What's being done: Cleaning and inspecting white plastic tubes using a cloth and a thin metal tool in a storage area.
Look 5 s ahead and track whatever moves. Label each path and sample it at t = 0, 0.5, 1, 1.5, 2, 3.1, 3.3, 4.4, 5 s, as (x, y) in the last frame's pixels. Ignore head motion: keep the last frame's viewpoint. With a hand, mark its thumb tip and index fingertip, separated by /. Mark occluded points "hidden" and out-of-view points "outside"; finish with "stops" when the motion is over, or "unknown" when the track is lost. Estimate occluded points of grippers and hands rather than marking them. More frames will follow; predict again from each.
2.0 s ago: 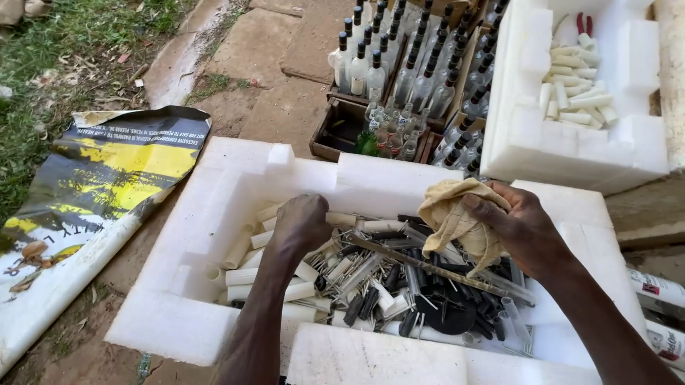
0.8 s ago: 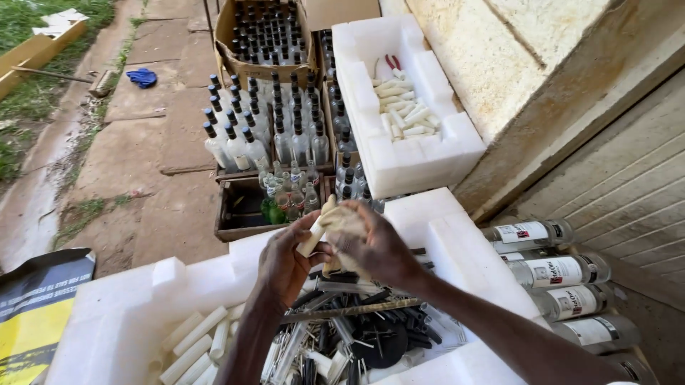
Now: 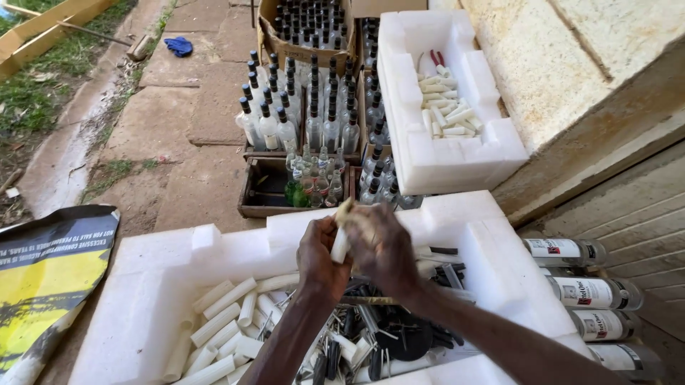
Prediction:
beige cloth: (353, 219) (370, 242) (350, 241) (334, 253) (351, 231) (342, 257) (345, 246) stops
short white ribbed plastic tube: (341, 242) (341, 240) (334, 240) (326, 237) (330, 251) (324, 238) (326, 253) (327, 244) (333, 249)
left hand: (330, 221)/(342, 218) (339, 219)/(350, 211) (329, 218)/(342, 216) (324, 224)/(334, 225) (330, 232)/(331, 233) (328, 219)/(333, 219) (331, 220)/(329, 213) (327, 217)/(333, 212) (333, 221)/(337, 209)
right hand: (348, 226)/(350, 217) (363, 217)/(360, 211) (342, 244)/(344, 222) (327, 266)/(323, 237) (342, 234)/(338, 218) (335, 265)/(333, 238) (339, 249)/(339, 227) (330, 260)/(336, 230) (334, 255)/(337, 237)

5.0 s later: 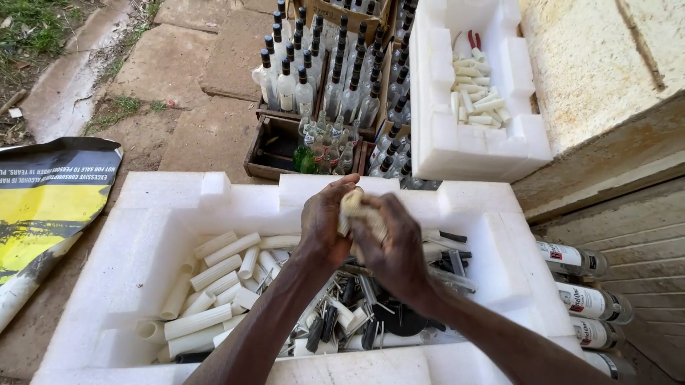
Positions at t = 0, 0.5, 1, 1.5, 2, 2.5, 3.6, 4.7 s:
beige cloth: (362, 214) (398, 206) (372, 218) (376, 231) (372, 212) (396, 221) (358, 257) (357, 254)
short white ribbed plastic tube: (345, 216) (353, 204) (349, 212) (349, 208) (345, 217) (345, 210) stops
left hand: (350, 188)/(354, 176) (351, 184)/(352, 172) (349, 191)/(356, 175) (353, 188)/(356, 174) (347, 200)/(352, 180) (347, 191)/(352, 177) (342, 198)/(340, 184) (335, 188)/(347, 183)
right hand: (350, 221)/(355, 203) (392, 183)/(403, 165) (363, 208)/(371, 186) (377, 200)/(378, 184) (362, 215)/(364, 196) (401, 190)/(406, 168) (347, 241)/(339, 216) (345, 240)/(342, 211)

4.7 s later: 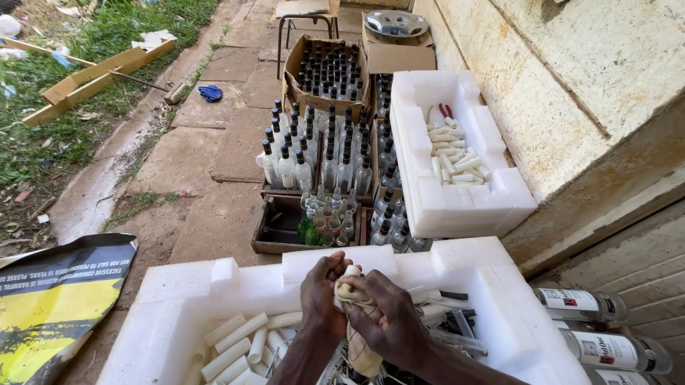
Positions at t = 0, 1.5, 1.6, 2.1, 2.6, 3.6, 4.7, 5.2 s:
beige cloth: (359, 321) (388, 308) (387, 309) (393, 312) (401, 312) (401, 317) (411, 315) (463, 252)
short white ribbed plastic tube: (350, 278) (373, 259) (369, 259) (384, 264) (364, 267) (368, 280) (368, 267) (445, 209)
left hand: (334, 259)/(344, 253) (387, 272)/(364, 243) (378, 266)/(357, 242) (399, 275)/(379, 238) (381, 289)/(363, 246) (378, 312)/(375, 246) (390, 285)/(362, 231) (388, 282)/(373, 246)
right hand: (346, 308)/(340, 280) (381, 257)/(381, 249) (385, 259)/(376, 256) (398, 247)/(380, 258) (384, 266)/(373, 251) (382, 300)/(367, 288) (392, 278)/(378, 289) (463, 203)/(451, 217)

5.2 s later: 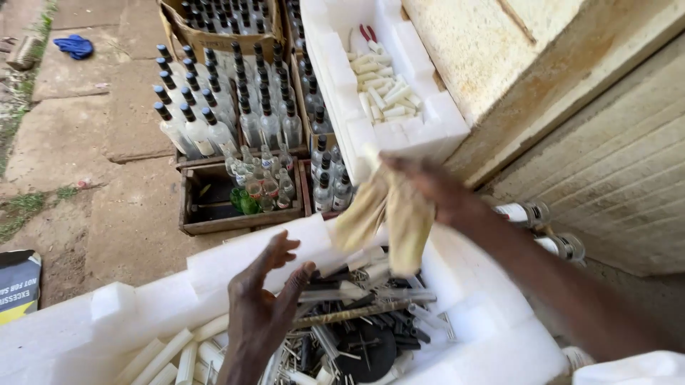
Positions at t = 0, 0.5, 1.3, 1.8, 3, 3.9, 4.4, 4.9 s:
beige cloth: (391, 214) (407, 145) (383, 293) (524, 327) (286, 316) (328, 293) (304, 292) (308, 298)
short white ribbed plastic tube: (370, 160) (395, 97) stops
white ribbed plastic tube: hidden hidden (284, 304) (310, 300) (285, 286) (282, 304) (288, 311) (288, 318)
left hand: (311, 270)/(287, 230) (315, 277)/(301, 256) (288, 321)/(281, 304) (309, 316)/(304, 289) (274, 272)/(295, 259) (284, 270)/(298, 261) (291, 270)/(304, 268) (291, 264)/(308, 268)
right hand: (383, 158)/(373, 176) (402, 94)/(395, 115) (357, 289)/(345, 269) (518, 297)/(518, 304) (284, 343)/(277, 318) (315, 281)/(307, 249) (301, 314)/(289, 288) (301, 315)/(294, 286)

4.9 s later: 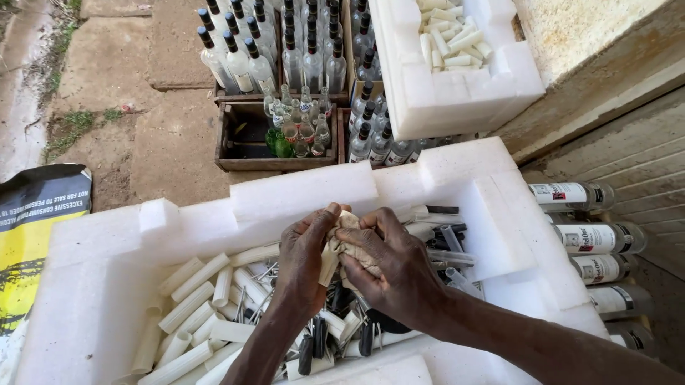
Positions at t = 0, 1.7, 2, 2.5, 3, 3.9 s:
beige cloth: (353, 244) (340, 268) (396, 244) (344, 224) (349, 225) (368, 190)
white ribbed plastic tube: (330, 260) hidden (365, 210) (347, 185) (350, 195) (342, 214)
left hand: (338, 207)/(354, 215) (352, 228)/(338, 194) (363, 170)/(375, 164) (345, 165)/(358, 159) (350, 179)/(369, 169) (344, 187)/(360, 183)
right hand: (343, 259)/(341, 230) (336, 275)/(325, 237) (381, 210)/(376, 185) (333, 235)/(331, 204) (345, 220)/(344, 206) (358, 207)/(362, 173)

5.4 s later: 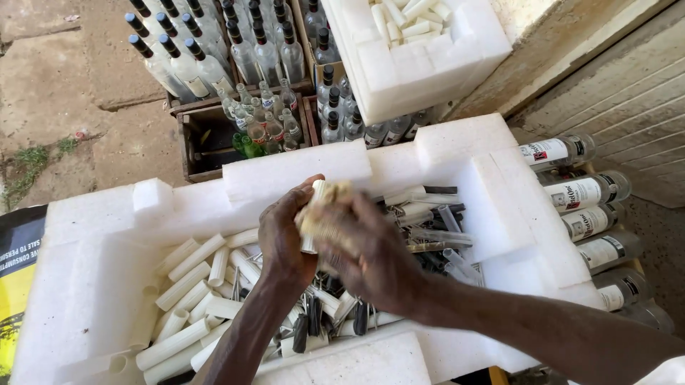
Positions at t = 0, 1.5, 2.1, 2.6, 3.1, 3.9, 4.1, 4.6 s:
beige cloth: (326, 214) (323, 232) (317, 221) (332, 211) (347, 200) (377, 179) (335, 209) (359, 185)
white ribbed plastic tube: (314, 217) (309, 214) (304, 213) (296, 220) (288, 225) (317, 229) (315, 224) (318, 218)
left hand: (310, 200)/(320, 186) (301, 196)/(312, 187) (298, 199)/(313, 201) unknown
right hand: (315, 242)/(305, 217) (316, 255)/(313, 211) (313, 257)/(300, 220) (319, 254)/(307, 216) unknown

